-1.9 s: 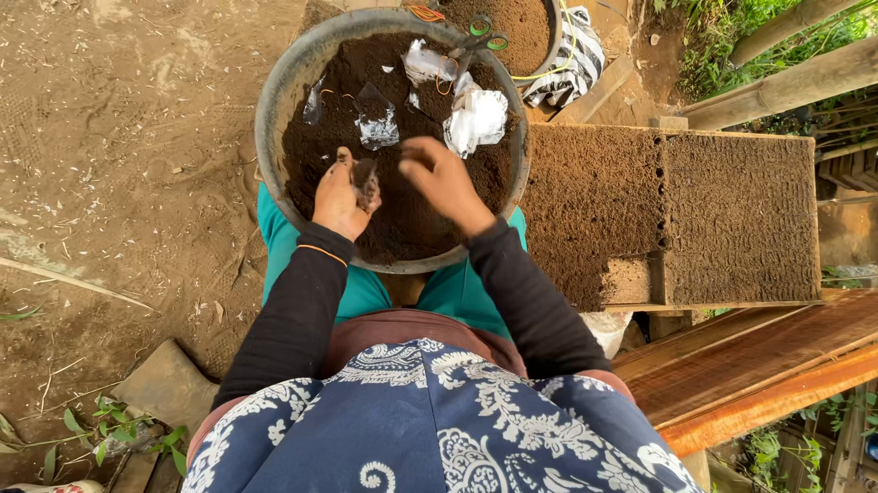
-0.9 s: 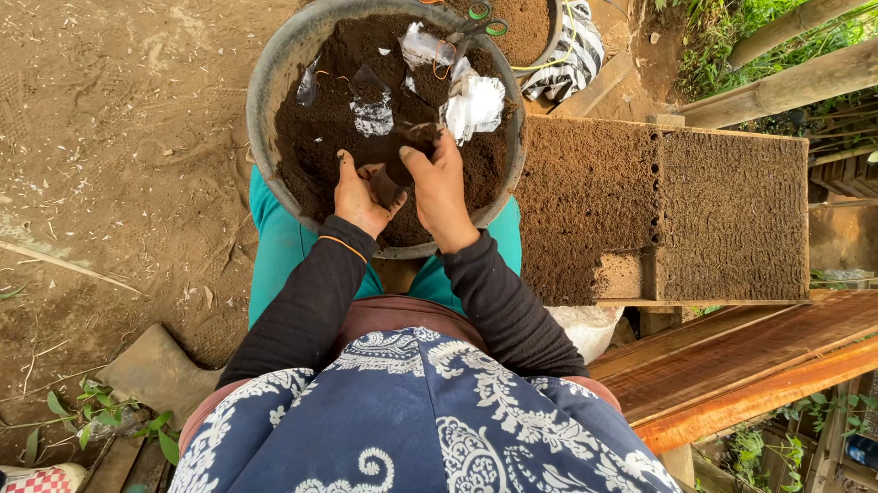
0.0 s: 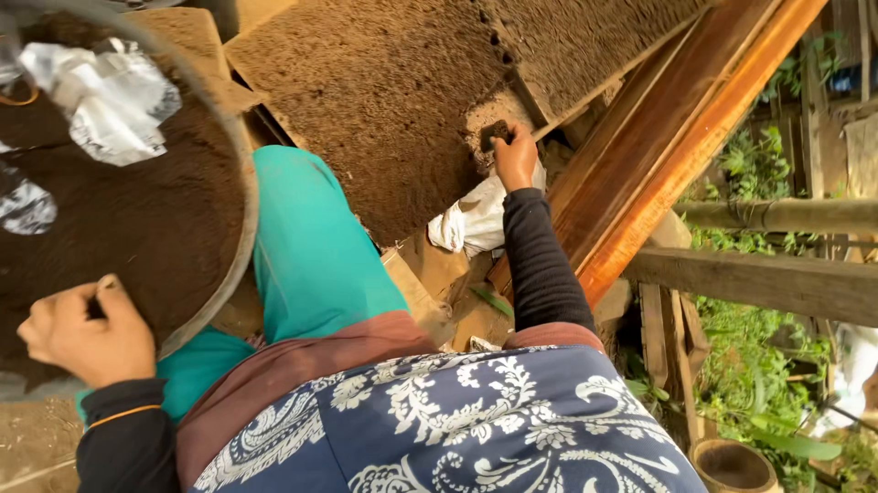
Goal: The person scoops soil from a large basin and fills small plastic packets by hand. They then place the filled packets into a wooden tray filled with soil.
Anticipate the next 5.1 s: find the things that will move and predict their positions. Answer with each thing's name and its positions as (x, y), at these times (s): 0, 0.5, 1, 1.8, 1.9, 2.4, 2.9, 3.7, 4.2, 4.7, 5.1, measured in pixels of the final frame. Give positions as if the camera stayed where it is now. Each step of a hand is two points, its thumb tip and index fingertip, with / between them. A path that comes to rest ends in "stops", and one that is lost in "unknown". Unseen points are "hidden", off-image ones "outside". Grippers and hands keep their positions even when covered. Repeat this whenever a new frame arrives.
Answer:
small soil-filled plastic packet: (495, 134) (478, 148) hidden hidden hidden hidden hidden hidden hidden hidden hidden
small clear plastic packet: hidden hidden hidden (153, 213) (143, 253) (146, 264) (121, 270) outside (115, 259) (120, 258) (140, 269)
left hand: (109, 283)/(102, 292) (89, 291)/(87, 296) (80, 283)/(85, 291) (76, 264)/(84, 244) (118, 246)/(116, 220) (141, 280)/(143, 268) (102, 262)/(138, 262) outside (112, 264)/(120, 262) (128, 264)/(104, 234) (121, 261)/(119, 236)
right hand: (496, 139)/(504, 134) (478, 150)/(476, 150) (417, 96)/(408, 83) (172, 213)/(163, 219) (161, 256)/(145, 263) (162, 245)/(165, 252) (127, 270)/(126, 272) (117, 304)/(105, 276) outside/(11, 191) (89, 235)/(60, 215) (152, 282)/(142, 275)

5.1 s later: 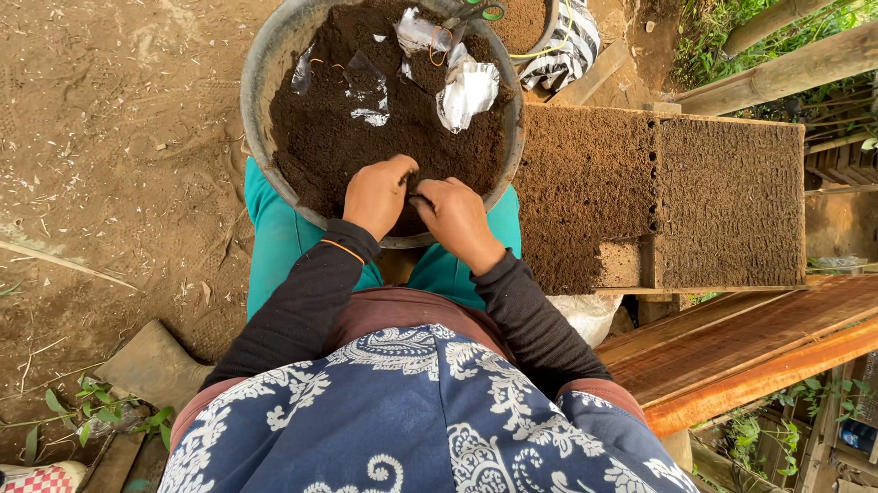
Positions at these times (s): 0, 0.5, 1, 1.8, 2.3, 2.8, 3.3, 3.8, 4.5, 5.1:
small clear plastic packet: (412, 188) (377, 175) (383, 181) (373, 173) (393, 184) (474, 184) (626, 280) (595, 280) hidden hidden
left hand: (402, 175)/(413, 161) (363, 134)/(380, 156) (339, 150)/(375, 167) (358, 140)/(371, 164) (359, 142)/(392, 164) (394, 145)/(412, 167) (368, 180)/(359, 183) (361, 180)/(354, 186) (370, 168)/(371, 178) (376, 164)/(381, 179)
right hand: (420, 199)/(415, 192) (432, 174)/(444, 165) (414, 130)/(427, 117) (404, 181)/(408, 161) (415, 144)/(421, 129) (476, 190)/(492, 181) (622, 285)/(633, 290) (593, 288)/(590, 282) (544, 141)/(541, 138) (470, 134)/(482, 130)

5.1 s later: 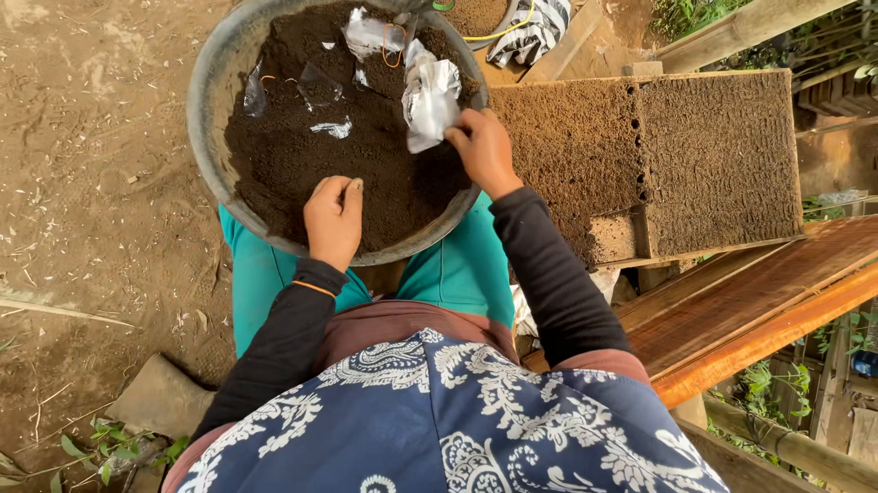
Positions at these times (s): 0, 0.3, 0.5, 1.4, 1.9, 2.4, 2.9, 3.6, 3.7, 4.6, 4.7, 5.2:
small clear plastic packet: hidden (449, 160) (444, 169) (382, 200) (386, 179) (384, 193) (389, 182) (369, 195) (371, 201) (368, 180) (374, 187) (374, 184)
left hand: (351, 182)/(359, 195) (389, 162)/(404, 173) (398, 166)/(428, 192) (391, 183)/(391, 172) (376, 160)/(376, 156) (382, 191)/(389, 193) (386, 200)/(388, 198) (372, 202)/(367, 187) (367, 198)/(371, 191) (363, 189)/(370, 179) (372, 190)/(375, 188) (367, 191)/(377, 179)
right hand: (445, 134)/(456, 128) (460, 155)/(464, 153) (454, 168)/(457, 164) (444, 121)/(446, 114) (391, 169)/(395, 173) (437, 156)/(443, 143) (405, 175)/(406, 178) (388, 194)/(382, 190) (381, 203)/(375, 202) (385, 114)/(386, 106) (377, 122)/(387, 109) (386, 160)/(382, 143)

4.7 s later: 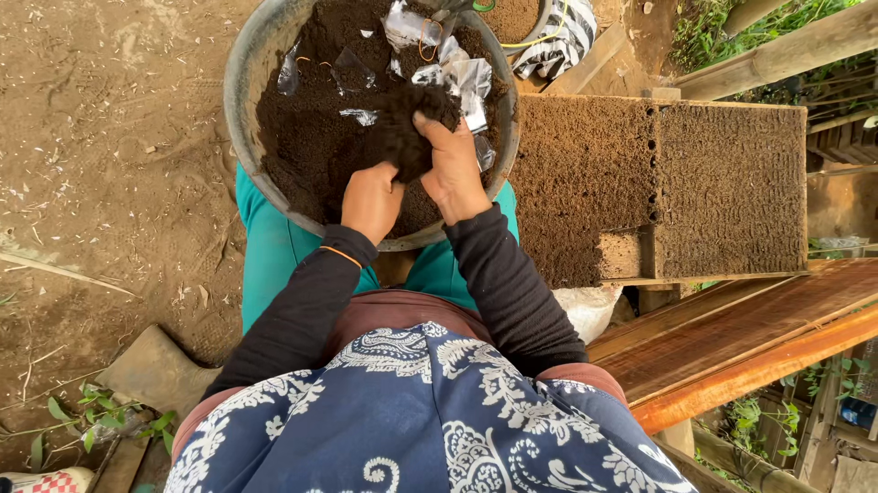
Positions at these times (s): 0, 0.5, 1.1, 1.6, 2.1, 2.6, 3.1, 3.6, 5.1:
small clear plastic packet: (398, 175) (396, 175) (383, 188) (373, 180) (379, 183) (376, 170) (373, 181) (386, 176) (595, 244)
left hand: (396, 179)/(399, 177) (388, 181)/(399, 170) (367, 153)/(391, 171) (353, 135)/(370, 164) (342, 148)/(373, 156) (354, 139)/(372, 151) (351, 137)/(377, 165) (343, 138)/(377, 149) (351, 172)/(344, 181)
right hand: (412, 111)/(422, 99) (418, 147)/(416, 130) (397, 195)/(389, 174) (383, 208)/(379, 188) (399, 136)/(402, 117) (407, 178)/(386, 147) (393, 161)/(395, 147) (404, 131)/(414, 125) (593, 236)/(595, 240)

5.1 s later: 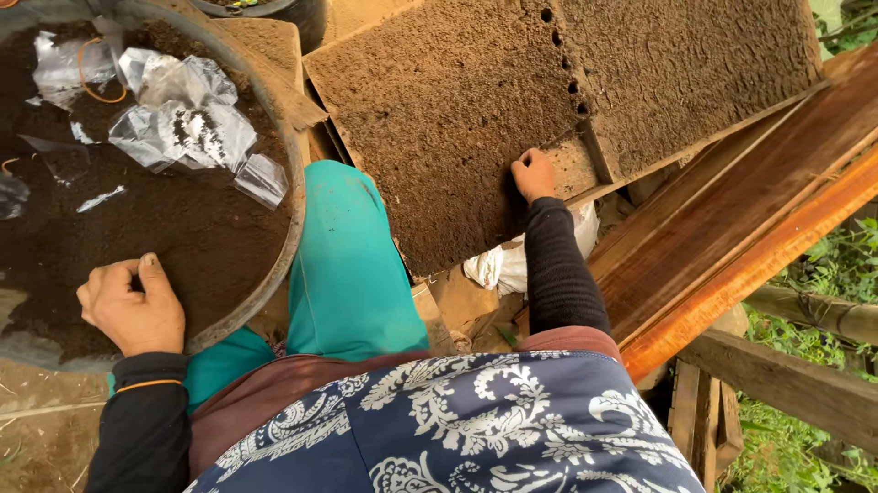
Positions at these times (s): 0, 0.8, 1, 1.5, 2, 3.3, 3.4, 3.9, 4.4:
small clear plastic packet: (262, 179) (203, 226) (186, 240) (131, 279) (137, 279) (184, 247) (179, 251) (144, 280) (96, 295)
left hand: (148, 262)/(149, 275) (113, 276)/(129, 280) (154, 263)/(159, 247) (159, 260)/(180, 270) (133, 266)/(140, 259) (198, 243)/(208, 245) (190, 243)/(204, 242) (158, 250)/(162, 233) (73, 240)/(113, 249)
right hand: (517, 164)/(521, 167) (256, 177)/(262, 175) (211, 219)/(214, 219) (170, 277)/(164, 267) (178, 272)/(181, 268) (147, 221)/(178, 171) (130, 244)/(110, 216) (179, 282)/(170, 277) (226, 247)/(245, 223)

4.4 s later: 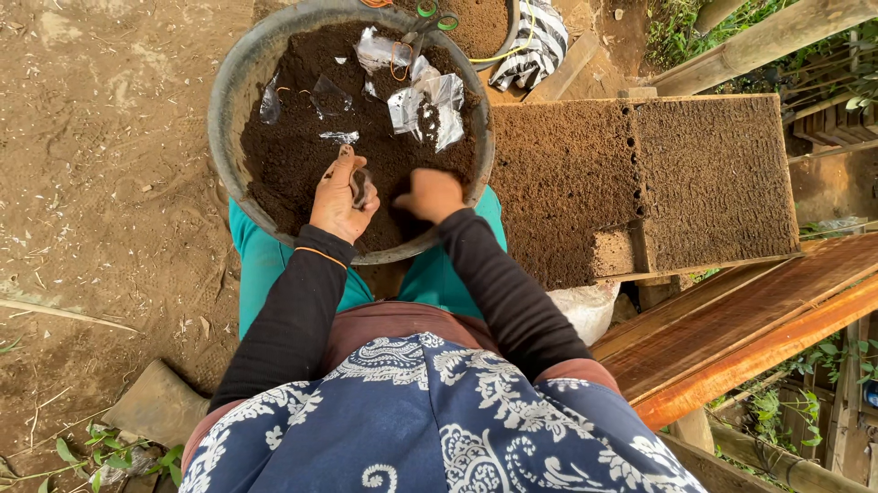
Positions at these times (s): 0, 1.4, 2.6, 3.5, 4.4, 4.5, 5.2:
small clear plastic packet: (359, 186) (352, 188) (542, 197) (589, 275) hidden hidden hidden
small clear plastic packet: hidden hidden hidden hidden (442, 108) (440, 106) (403, 187)
left hand: (352, 147)/(367, 164) (325, 153)/(353, 173) (372, 169)/(375, 170) (316, 172)/(322, 184) (312, 171)/(326, 178) (317, 171)/(330, 176) (406, 201)/(407, 206)
right hand: (398, 203)/(414, 193) (361, 217)/(355, 193) (541, 201)/(554, 200) (589, 278)/(583, 274) (444, 112)/(453, 117) (448, 105)/(452, 109) (428, 176)/(422, 184)

